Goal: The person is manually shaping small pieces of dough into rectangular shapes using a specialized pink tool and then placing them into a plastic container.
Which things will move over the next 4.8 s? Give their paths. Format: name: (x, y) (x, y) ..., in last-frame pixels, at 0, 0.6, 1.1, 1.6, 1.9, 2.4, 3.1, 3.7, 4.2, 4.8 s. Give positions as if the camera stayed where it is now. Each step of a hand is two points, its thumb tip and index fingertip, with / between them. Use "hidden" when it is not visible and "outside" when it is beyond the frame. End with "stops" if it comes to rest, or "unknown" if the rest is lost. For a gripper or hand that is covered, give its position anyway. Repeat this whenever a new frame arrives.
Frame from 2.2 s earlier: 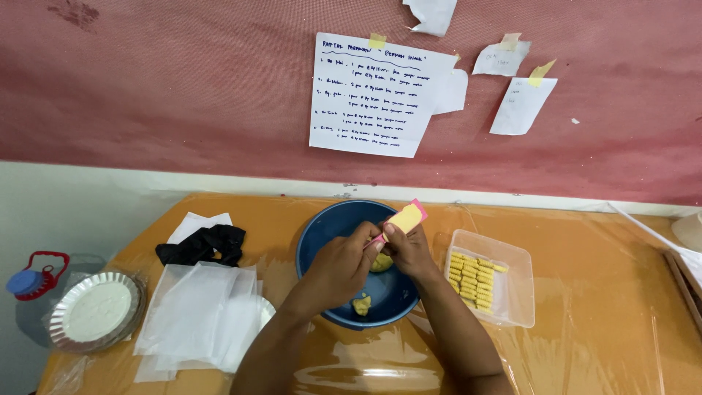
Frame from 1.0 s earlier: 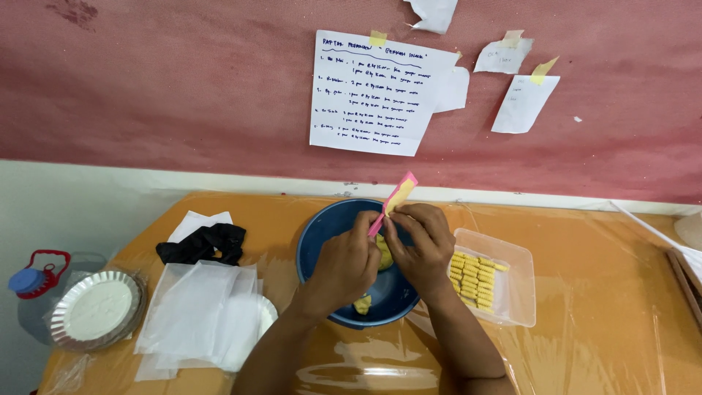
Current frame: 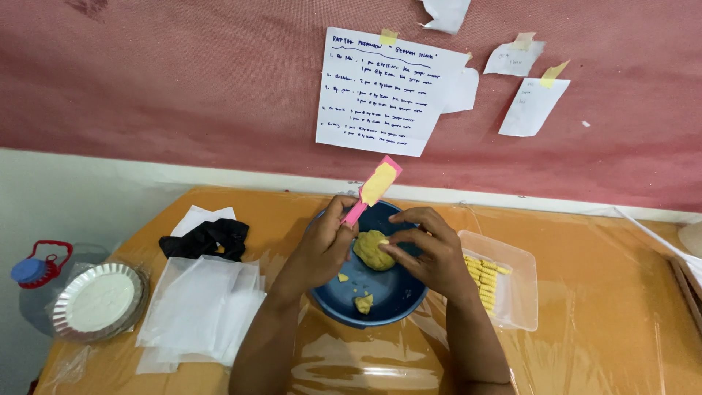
pink ridged dough paddle: (374, 189) (406, 212) (409, 217) (411, 224) (415, 228) (421, 231) (416, 224) (398, 209) (369, 222) (374, 221)
flattened and rolled yellow dough piece: (377, 184) (411, 207) (414, 214) (415, 219) (419, 225) (425, 227) (422, 220) (398, 204) (369, 223) (374, 223)
left hand: (346, 223)/(363, 211) (368, 244)/(388, 231) (371, 247)/(395, 238) (375, 255)/(397, 247) (378, 258)/(401, 254) (384, 259)/(404, 257) (380, 254)/(400, 248) (375, 227)/(362, 197) (388, 228)/(379, 210) (387, 225)/(381, 206)
right hand: (381, 241)/(387, 242) (398, 220)/(390, 240) (404, 222)/(393, 244) (407, 231)/(396, 247) (410, 235)/(399, 247) (401, 229)/(401, 248) (411, 218)/(402, 235) (393, 224)/(391, 224) (382, 244)/(380, 248) (390, 243)/(385, 248)

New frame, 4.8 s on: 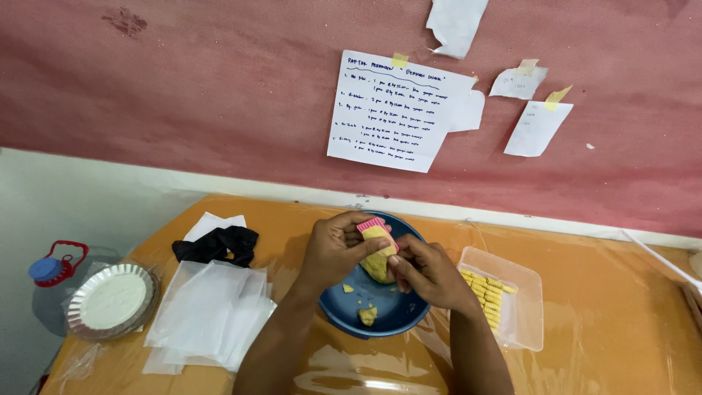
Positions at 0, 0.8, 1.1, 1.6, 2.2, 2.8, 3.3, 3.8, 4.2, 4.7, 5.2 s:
pink ridged dough paddle: (378, 236) (377, 233) (376, 236) (380, 235) (384, 232) (386, 231) (372, 223) (367, 225) (375, 231) (370, 237) (372, 242)
flattened and rolled yellow dough piece: (378, 238) (376, 238) (373, 239) (379, 240) (381, 234) (384, 231) (367, 218) (361, 222) (371, 228) (366, 233) (366, 238)
left hand: (391, 240)/(386, 221) (386, 238)/(378, 220) (382, 236)/(376, 225) (381, 233)/(376, 226) (379, 234)/(375, 223) (374, 230)/(373, 218) (354, 212)/(353, 203) (364, 216)/(367, 220) (367, 243)/(364, 202) (365, 248)/(363, 209) (363, 252)/(359, 214)
right hand: (394, 258)/(388, 263) (395, 246)/(388, 253) (394, 246)/(384, 252) (395, 247)/(389, 252) (399, 242)/(392, 250) (403, 238)/(393, 248) (401, 245)/(386, 249) (395, 247)/(380, 254) (406, 248)/(395, 260) (402, 255)/(389, 267) (402, 257)/(389, 268)

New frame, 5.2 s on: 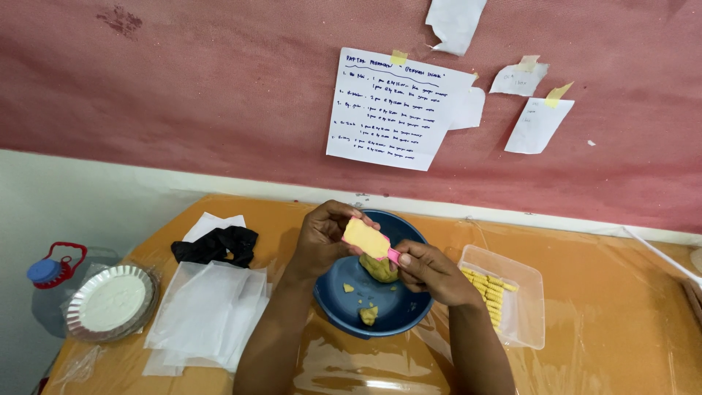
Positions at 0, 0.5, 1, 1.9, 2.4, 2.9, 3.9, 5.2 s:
pink ridged dough paddle: (372, 241) (368, 218) (368, 222) (368, 218) (367, 219) (367, 218) (372, 216) (375, 213)
flattened and rolled yellow dough piece: (366, 238) (355, 216) (360, 223) (355, 216) (355, 217) (355, 216) (363, 213) (370, 209)
left hand: (363, 252)/(359, 214) (365, 216)/(364, 196) (360, 212)/(364, 206) (370, 218)/(367, 204) (370, 214)/(367, 208) (377, 220)/(369, 207) (390, 225)/(383, 219) (401, 242)/(350, 174)
right hand: (402, 256)/(389, 267) (395, 240)/(385, 238) (395, 240)/(383, 239) (395, 238)/(382, 236) (394, 238)/(385, 237) (394, 237)/(381, 237) (399, 240)/(386, 246) (401, 240)/(385, 246)

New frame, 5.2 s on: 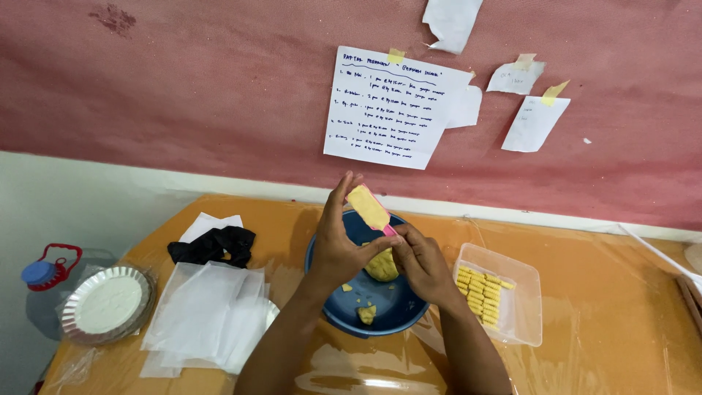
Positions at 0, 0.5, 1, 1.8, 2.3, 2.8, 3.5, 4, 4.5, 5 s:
pink ridged dough paddle: (372, 212) (364, 219) (364, 219) (363, 223) (361, 226) (379, 203) (381, 241) (375, 246) stops
flattened and rolled yellow dough piece: (367, 207) (359, 214) (358, 214) (353, 215) (346, 213) (374, 186) (397, 240) (394, 240) (399, 242) (433, 221)
left hand: (398, 241)/(347, 173) (395, 242)/(338, 168) (390, 241)/(333, 168) (383, 238)/(326, 164) (366, 223)/(315, 162) (386, 222)/(384, 211) (367, 245)/(378, 244) (359, 250)/(373, 244) (356, 250)/(372, 245) (354, 253)/(370, 242)
right hand: (398, 238)/(383, 244) (395, 241)/(377, 246) (393, 239)/(375, 244) (393, 240)/(375, 244) (390, 244)/(372, 247) (389, 236)/(375, 240) (370, 252)/(399, 193) (387, 254)/(396, 205) (401, 251)/(401, 216) (434, 224)/(436, 204)

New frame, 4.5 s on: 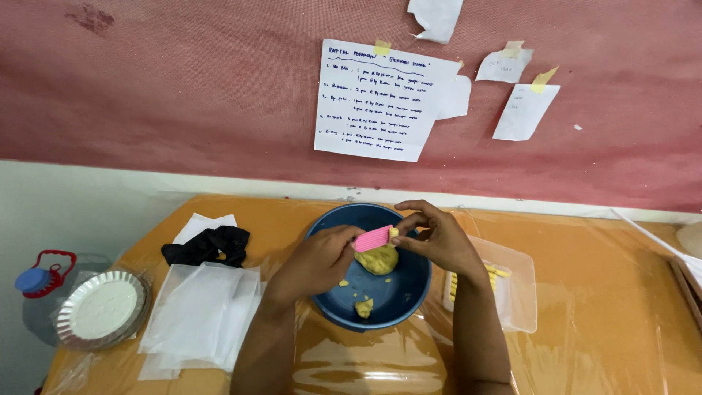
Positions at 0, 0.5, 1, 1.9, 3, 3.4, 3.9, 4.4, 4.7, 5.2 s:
pink ridged dough paddle: (370, 239) (371, 238) (374, 235) (373, 236) (377, 226) (369, 209) (357, 206) (348, 201) (351, 201) (354, 205)
flattened and rolled yellow dough piece: (394, 233) (427, 211) (512, 251) (499, 268) hidden hidden hidden hidden hidden hidden
left hand: (351, 243)/(367, 237) (349, 245)/(365, 234) (351, 243)/(368, 233) (349, 241)/(367, 232) (353, 232)/(369, 220) (367, 230)/(368, 217) (362, 225)/(356, 221) (354, 220)/(353, 214) (358, 222)/(356, 215) (360, 227)/(358, 221)
right hand: (396, 242)/(395, 207) (429, 214)/(430, 194) (513, 257)/(511, 245) (510, 276)/(500, 268) (504, 273)/(495, 261) (394, 277)/(386, 268) (350, 274)/(350, 279) (374, 250)/(370, 252) (367, 280)/(355, 279) (375, 305)/(355, 305)

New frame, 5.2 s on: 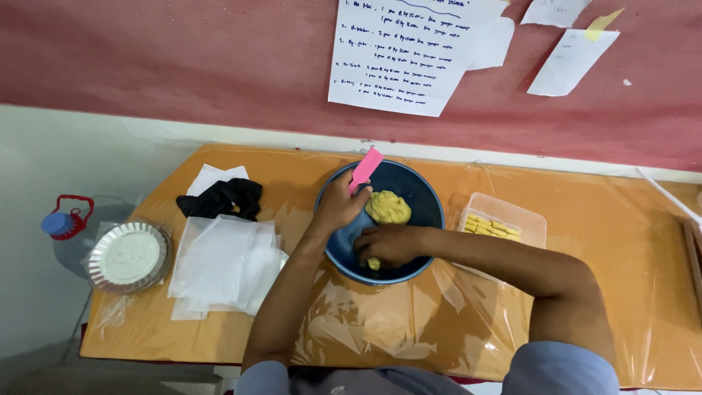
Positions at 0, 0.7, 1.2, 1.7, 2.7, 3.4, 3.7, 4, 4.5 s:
pink ridged dough paddle: (365, 168) (326, 166) (336, 177) (335, 180) (337, 183) (304, 174) (336, 175) (346, 181) (343, 195)
small yellow dough lump: (374, 262) (381, 181) (373, 192) (369, 193) (373, 199) (396, 190) (414, 176) (397, 185) (376, 199)
left hand: (370, 191)/(368, 184) (363, 191)/(343, 186) (370, 195)/(346, 202) (371, 201)/(348, 202) (373, 200)/(370, 193) (345, 189)/(317, 200) (358, 198)/(340, 206) (368, 200)/(354, 199) (375, 206)/(369, 185)
right hand: (382, 263)/(363, 263) (381, 191)/(381, 169) (377, 197)/(372, 184) (381, 188)/(373, 180) (380, 203)/(376, 190) (395, 192)/(401, 185) (415, 180)/(422, 172) (403, 187)/(409, 178) (381, 197)/(383, 188)

